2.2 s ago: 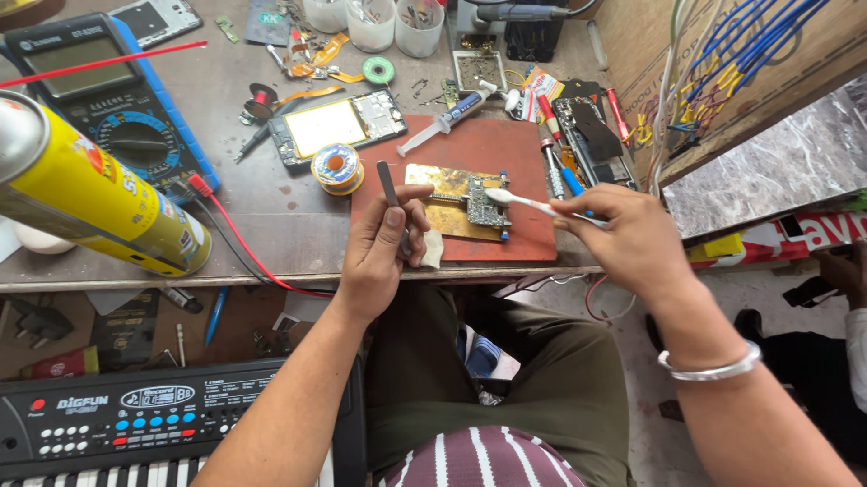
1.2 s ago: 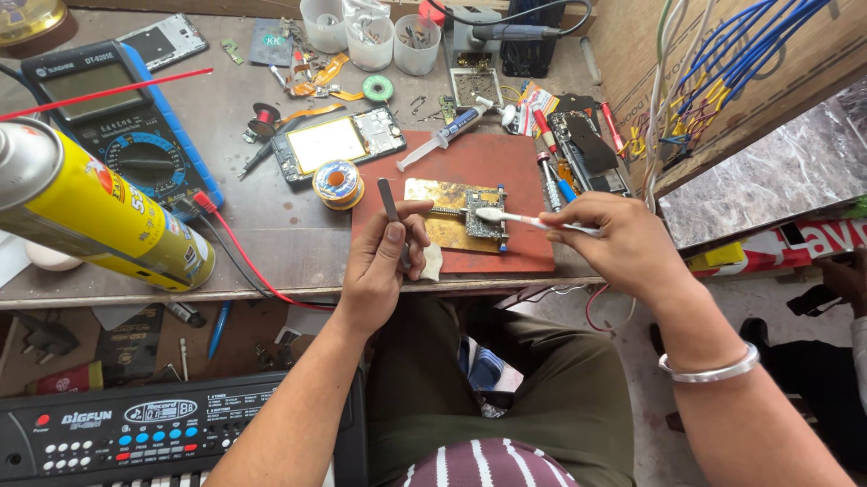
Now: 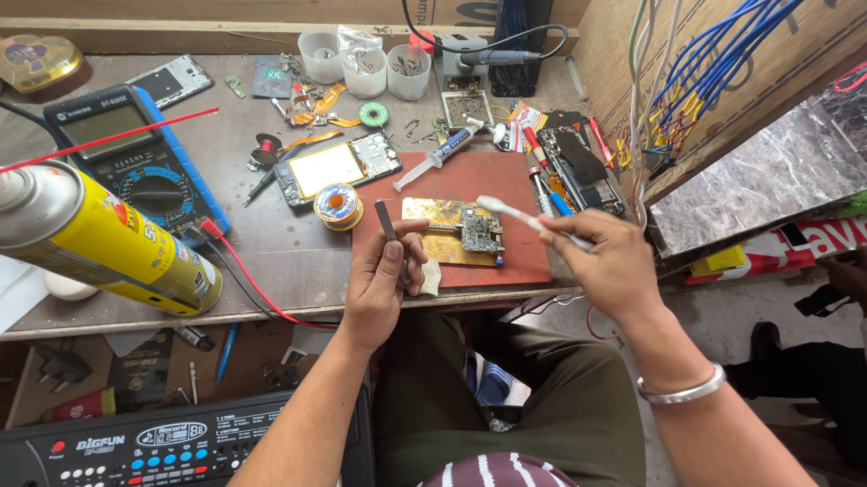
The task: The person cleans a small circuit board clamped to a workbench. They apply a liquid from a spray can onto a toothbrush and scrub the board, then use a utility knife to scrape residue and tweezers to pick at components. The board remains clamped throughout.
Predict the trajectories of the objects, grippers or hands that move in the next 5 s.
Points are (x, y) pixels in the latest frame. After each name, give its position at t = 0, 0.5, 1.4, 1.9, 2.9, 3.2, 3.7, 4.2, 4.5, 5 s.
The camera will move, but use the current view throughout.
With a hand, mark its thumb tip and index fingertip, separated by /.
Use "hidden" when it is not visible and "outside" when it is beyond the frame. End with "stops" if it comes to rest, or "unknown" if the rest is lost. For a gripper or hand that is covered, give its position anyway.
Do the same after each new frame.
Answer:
white and pink toothbrush: (558, 234) (556, 250) (561, 238) (558, 227) (560, 228) (557, 226) (557, 232) (549, 242) (546, 250) (545, 254)

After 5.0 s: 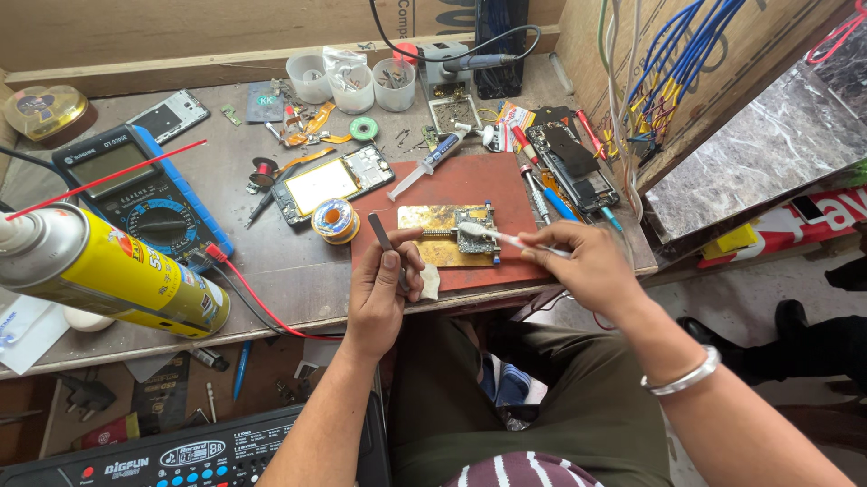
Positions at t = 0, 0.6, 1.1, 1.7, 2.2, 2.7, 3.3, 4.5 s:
white and pink toothbrush: (542, 248) (554, 229) (573, 235) (569, 227) (561, 236) (557, 242) stops
dark metal tweezers: (390, 253) (389, 253) (386, 260) (387, 286) (373, 287) stops
left hand: (392, 254)/(416, 234) (390, 253)/(415, 235) (387, 264)/(412, 243) (385, 291)/(414, 277) stops
right hand: (530, 243)/(531, 228) (533, 236)/(537, 222) (570, 252)/(564, 221) (553, 222)/(561, 230) (546, 231)/(564, 234) stops

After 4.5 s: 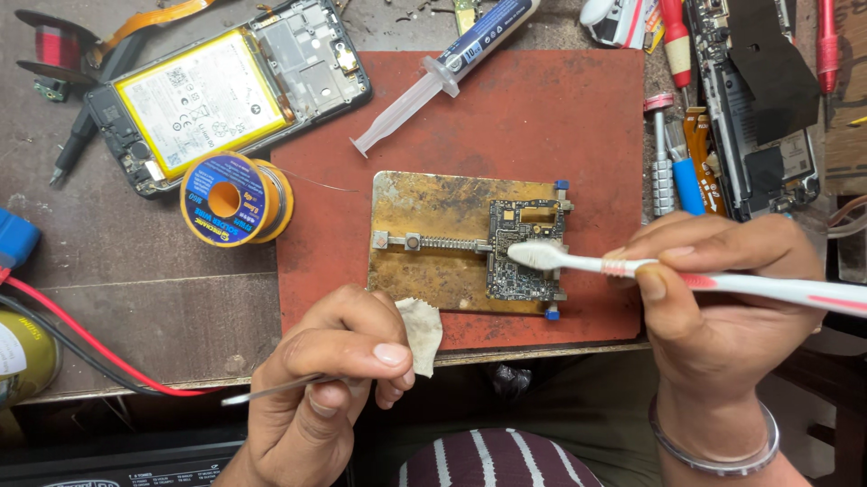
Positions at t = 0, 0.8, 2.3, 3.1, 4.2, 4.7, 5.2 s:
white and pink toothbrush: (680, 277) (688, 284) (699, 207) (744, 285) (737, 216) (731, 203) (682, 204)
dark metal tweezers: (295, 384) (292, 383) (351, 281) (285, 372) (271, 380) (289, 375) (320, 339)
left hand: (322, 394)/(392, 361) (320, 390)/(390, 359) (350, 300)/(406, 250) (272, 374)/(348, 311) (245, 376)/(326, 320) (298, 383)/(356, 330) (349, 351)/(382, 319)
right hand: (659, 258)/(703, 256) (660, 266)/(698, 261) (644, 191)/(668, 192) (679, 233)/(701, 227) (707, 175)/(707, 160) (708, 170)/(687, 152) (633, 193)/(620, 184)

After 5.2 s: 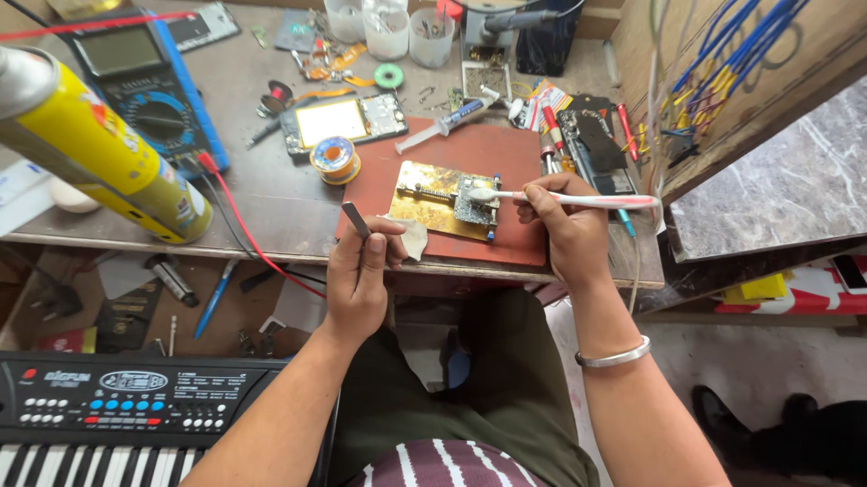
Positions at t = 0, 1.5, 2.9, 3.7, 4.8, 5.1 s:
white and pink toothbrush: (561, 199) (565, 205) (578, 204) (594, 195) (556, 177) (539, 166)
right hand: (534, 190)/(531, 192) (537, 204)/(538, 208) (550, 199)/(550, 203) (569, 179)/(572, 179) (556, 182)/(579, 157) (602, 221)/(601, 221)

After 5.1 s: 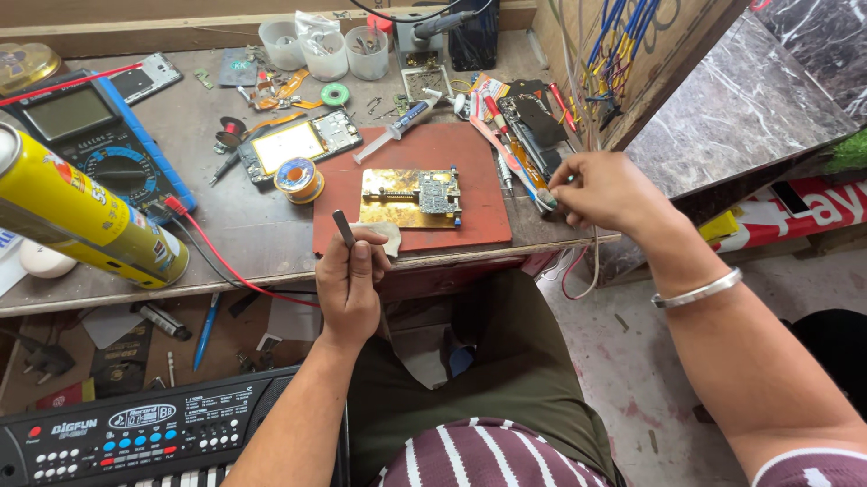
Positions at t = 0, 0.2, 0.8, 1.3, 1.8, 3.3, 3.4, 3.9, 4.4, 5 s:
dark metal tweezers: (348, 234) (348, 233) (319, 232) outside outside (208, 221) (290, 198) (358, 222) (370, 228) (372, 228)
blue-handled metal brush tool: hidden hidden (541, 155) (446, 158) (273, 55) (505, 144) (514, 172) (494, 192) (494, 194) (493, 201)
left hand: (362, 242)/(381, 243) (362, 242)/(381, 243) (335, 239)/(355, 236) (14, 168)/outside (43, 124)/outside (248, 197)/(219, 187) (315, 207)/(307, 196) (370, 233)/(384, 222) (378, 238)/(392, 222) (379, 237)/(393, 224)
right hand: (555, 189)/(556, 189) (546, 201)/(547, 194) (560, 165)/(559, 141) (420, 165)/(414, 157) (228, 48)/(215, 37) (478, 143)/(472, 132) (487, 169)/(485, 157) (464, 195)/(465, 184) (466, 200)/(466, 188) (466, 203)/(466, 191)

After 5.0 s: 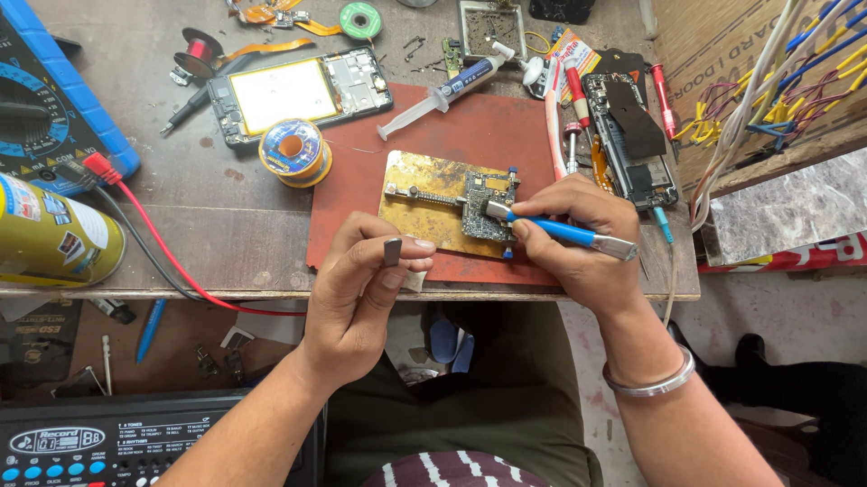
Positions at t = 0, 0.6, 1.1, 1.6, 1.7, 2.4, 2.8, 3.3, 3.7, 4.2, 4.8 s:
blue-handled metal brush tool: (558, 229) (562, 224) (566, 224) (560, 229) (557, 221) (558, 228) (560, 228) (563, 220) (605, 206) (600, 203) (576, 205)
right hand: (519, 222)/(523, 206) (519, 221)/(524, 205) (521, 221)/(524, 207) (520, 222)/(522, 206) (519, 221)/(523, 203) (520, 221)/(522, 206) (520, 223)/(522, 207) (521, 221)/(525, 205) (612, 195)/(597, 202) (577, 208)/(611, 183) (533, 202)/(530, 183)

